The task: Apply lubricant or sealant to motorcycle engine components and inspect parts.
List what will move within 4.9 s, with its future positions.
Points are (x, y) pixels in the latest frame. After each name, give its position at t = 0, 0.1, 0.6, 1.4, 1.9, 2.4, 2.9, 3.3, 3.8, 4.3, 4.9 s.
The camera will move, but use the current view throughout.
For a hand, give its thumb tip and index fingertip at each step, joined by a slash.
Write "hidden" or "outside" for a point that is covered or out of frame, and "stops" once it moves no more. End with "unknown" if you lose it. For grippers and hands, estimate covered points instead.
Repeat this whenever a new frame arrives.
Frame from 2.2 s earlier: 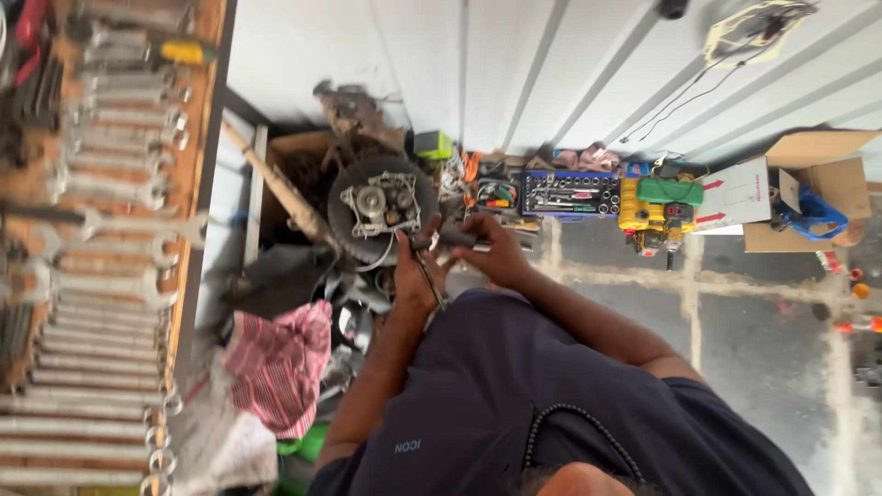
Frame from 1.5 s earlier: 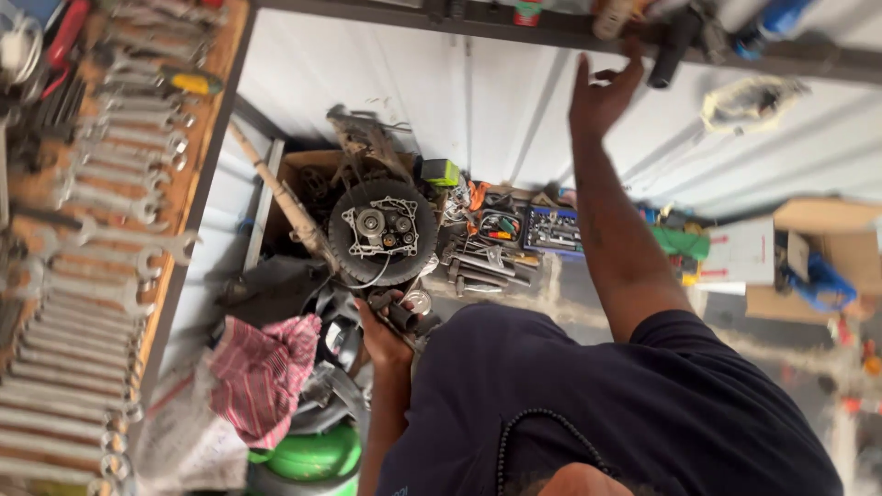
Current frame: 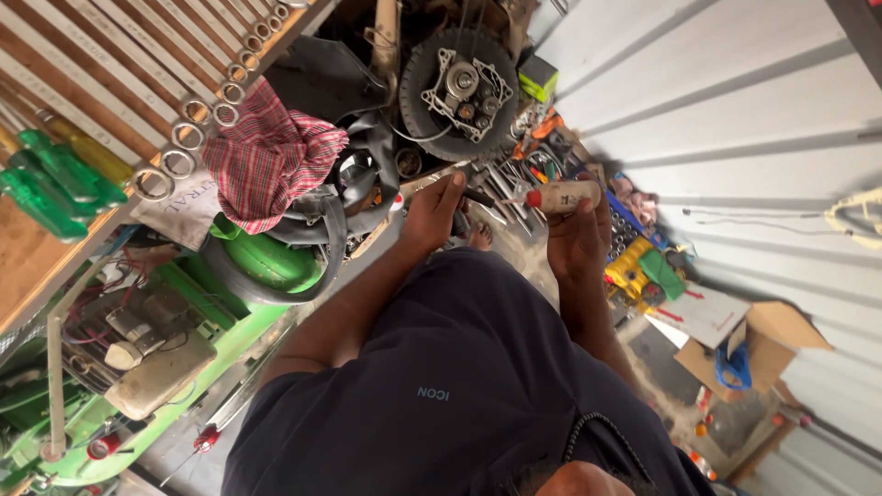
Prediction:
white squeeze bottle with red nozzle: (565, 197) (558, 198) (545, 197) (531, 197) stops
left hand: (459, 178)/(464, 203) (459, 178)/(462, 206) (464, 180)/(476, 197) (463, 180)/(476, 179) stops
right hand: (590, 202)/(583, 177) (582, 205)/(582, 178) (566, 203)/(571, 179) (543, 205)/(561, 181) stops

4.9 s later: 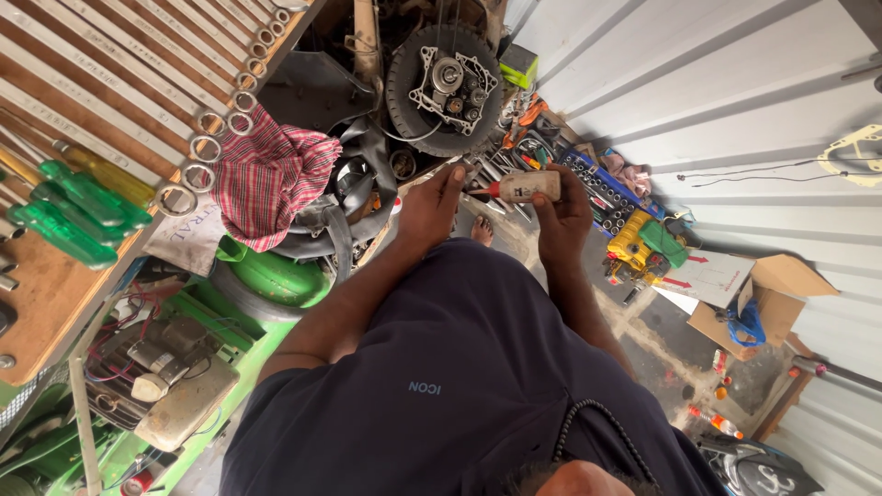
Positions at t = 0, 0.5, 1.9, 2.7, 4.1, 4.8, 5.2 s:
white squeeze bottle with red nozzle: (526, 186) (529, 184) (534, 191) (536, 190) (536, 194) stops
right hand: (536, 195)/(552, 167) (538, 192)/(556, 165) (544, 197)/(561, 171) (544, 197)/(563, 172) (544, 202)/(563, 176) (548, 203)/(568, 179) (554, 201)/(570, 178)

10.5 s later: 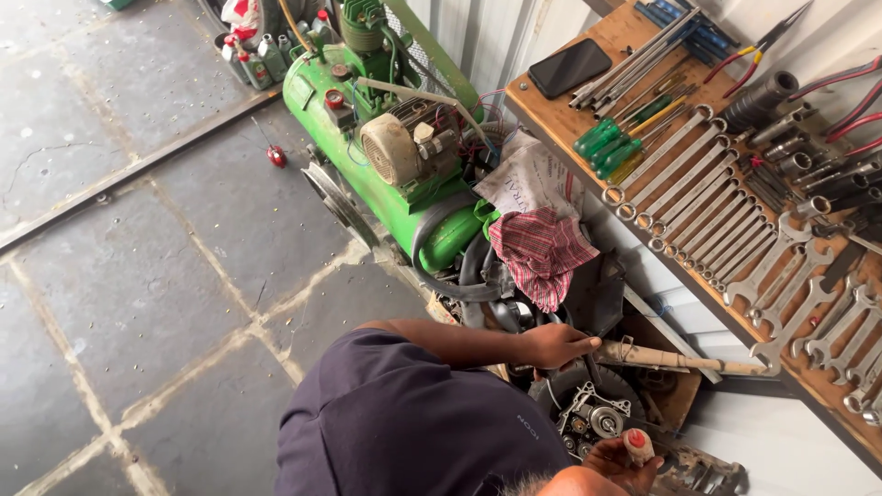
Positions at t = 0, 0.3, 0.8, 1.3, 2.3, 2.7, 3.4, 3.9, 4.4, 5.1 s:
white squeeze bottle with red nozzle: hidden (641, 428) (632, 426) (633, 421) (625, 399) (630, 406) (630, 397) (619, 401) (590, 414) (548, 444)
dark metal puller tool with threaded bolt and T-handle: (591, 364) (592, 355) (590, 355) (588, 357) (577, 332) (560, 317) (546, 316) (542, 317) (523, 323) (498, 344)
left hand: (598, 340)/(596, 357) (598, 331)/(597, 350) (596, 331)/(592, 348) (595, 334)/(594, 356) (578, 307)/(565, 327) (562, 296)/(548, 321) (545, 290)/(539, 316) (540, 290)/(536, 310) (513, 308)/(518, 317) (511, 313)/(533, 351)

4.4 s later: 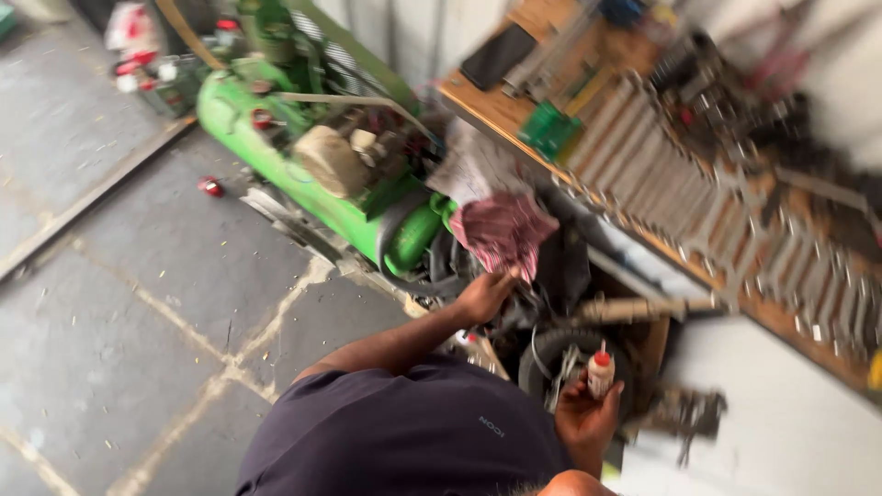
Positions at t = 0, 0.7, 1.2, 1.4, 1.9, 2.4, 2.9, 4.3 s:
white squeeze bottle with red nozzle: (599, 373) (559, 407) (573, 422) (577, 430) (569, 441) (567, 440) (588, 427) (630, 471)
dark metal puller tool with threaded bolt and T-handle: (524, 293) (495, 321) (519, 332) (530, 332) (539, 334) (537, 336) (542, 354) (588, 397)
left hand: (511, 280)/(519, 287) (506, 289)/(531, 324) (544, 299)/(526, 333) (540, 291)/(530, 325) (547, 290)/(537, 324) (544, 300)/(536, 327) (560, 328)/(542, 349) (571, 413)/(580, 375)
right hand: (623, 386)/(597, 371) (585, 420)/(557, 403) (599, 442)/(578, 416) (601, 453)/(580, 426) (592, 463)/(570, 435) (589, 459)/(570, 433) (592, 440)/(600, 434) (642, 495)/(660, 473)

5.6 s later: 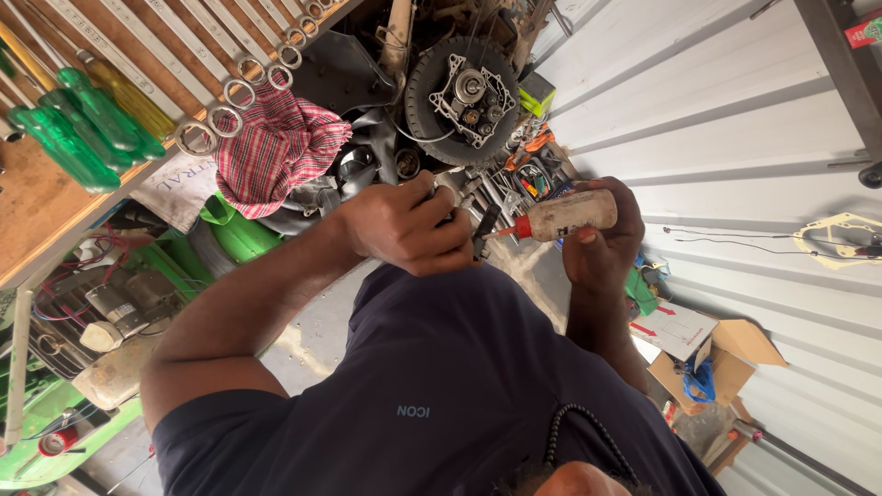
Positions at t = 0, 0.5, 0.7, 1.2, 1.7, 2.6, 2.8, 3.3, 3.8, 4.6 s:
white squeeze bottle with red nozzle: (568, 216) (571, 211) (577, 206) (575, 215) (580, 216) (584, 216) (581, 215) (586, 214) (591, 211) (589, 207)
dark metal puller tool with threaded bolt and T-handle: (482, 231) (484, 233) (485, 232) (486, 231) (489, 232) (496, 235) (496, 236) (496, 235) (498, 234) (502, 230)
left hand: (479, 243)/(452, 226) (469, 226)/(448, 222) (469, 225)/(447, 221) (469, 225)/(453, 221) (472, 227)/(458, 223) (474, 228)/(466, 224) (473, 229)/(466, 225) (476, 232)/(463, 229) (481, 232)/(467, 227) (488, 234)/(471, 224)
right hand: (590, 234)/(595, 183) (589, 230)/(599, 179) (595, 226)/(604, 177) (593, 231)/(603, 182) (597, 232)/(605, 184) (606, 230)/(609, 187) (604, 231)/(608, 187) (608, 227)/(612, 186) stops

